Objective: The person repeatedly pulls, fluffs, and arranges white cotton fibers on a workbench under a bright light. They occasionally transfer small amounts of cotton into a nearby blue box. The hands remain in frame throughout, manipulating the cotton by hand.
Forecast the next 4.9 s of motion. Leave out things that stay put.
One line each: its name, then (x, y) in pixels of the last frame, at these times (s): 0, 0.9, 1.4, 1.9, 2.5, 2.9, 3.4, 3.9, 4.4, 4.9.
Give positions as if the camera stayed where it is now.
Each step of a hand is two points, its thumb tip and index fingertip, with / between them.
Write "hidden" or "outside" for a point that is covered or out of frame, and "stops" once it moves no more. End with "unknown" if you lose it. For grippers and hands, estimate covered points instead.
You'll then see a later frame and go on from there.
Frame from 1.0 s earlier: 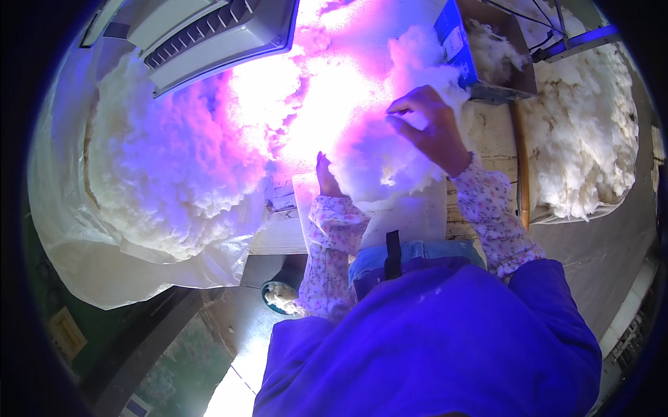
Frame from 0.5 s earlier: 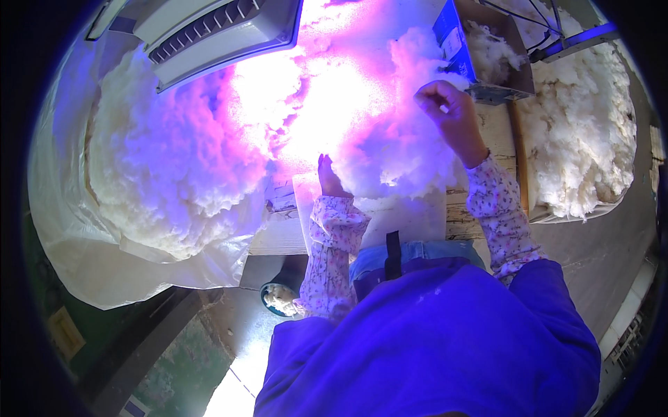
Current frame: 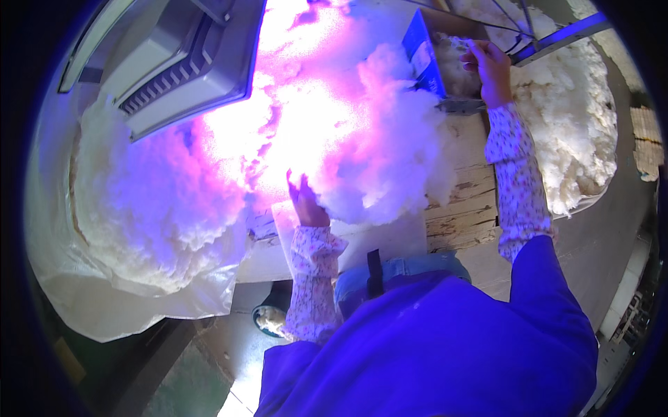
large fluffy white cotton clump: (360, 141) (357, 146) (342, 135) (333, 137) (347, 144) (349, 161) (349, 159) stops
small cotton tuft: hidden hidden hidden hidden hidden hidden hidden hidden (334, 167) (403, 131)
left hand: (310, 177)/(298, 164) (376, 225)/(350, 183) (299, 179)/(286, 166) (352, 184)/(314, 155) (306, 190)/(278, 179) (330, 162)/(286, 144) (288, 162)/(302, 166) (314, 155)/(329, 161) (319, 155)/(333, 161) (313, 161)/(325, 168)
right hand: (469, 44)/(467, 46) (427, 167)/(427, 137) (402, 90)/(393, 79) (381, 107)/(384, 100) (401, 113)/(389, 109) (392, 128)/(378, 126) (410, 117)/(400, 114) (355, 157)/(352, 152) (356, 166)/(354, 158) (412, 134)/(411, 130)

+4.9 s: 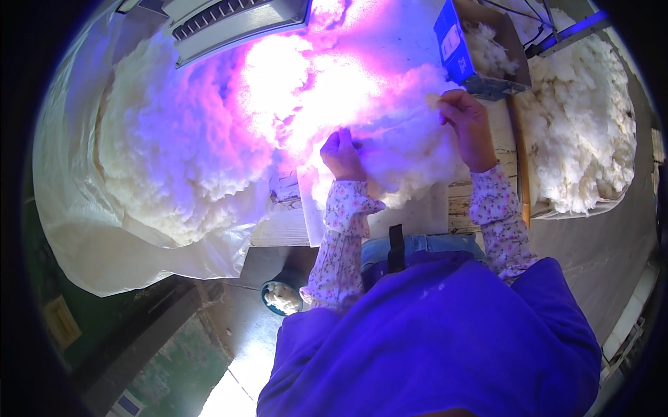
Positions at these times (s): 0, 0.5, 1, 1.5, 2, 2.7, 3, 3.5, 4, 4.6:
large fluffy white cotton clump: (381, 127) (391, 127) (391, 129) (373, 123) (370, 118) (374, 122) (374, 114) (371, 129) (368, 105) (375, 118)
small cotton tuft: (433, 101) (495, 49) hidden hidden hidden hidden hidden hidden hidden hidden
small cotton tuft: hidden hidden hidden (438, 139) (435, 130) (442, 107) (484, 35) hidden hidden hidden
left hand: (344, 127)/(354, 136) (354, 134)/(348, 134) (368, 144)/(378, 116) (431, 155)/(431, 129) (413, 149)/(414, 131) (408, 147)/(408, 132) (397, 183)/(396, 149) (357, 200)/(361, 169) (342, 135)/(327, 117) (338, 141)/(332, 130)
right hand: (441, 105)/(441, 101) (499, 49)/(500, 43) (458, 163)/(461, 157) (449, 147)/(447, 145) (443, 132)/(444, 127) (447, 110)/(447, 104) (495, 40)/(496, 32) (445, 103)/(436, 79) (402, 119)/(400, 100) (438, 97)/(439, 94)

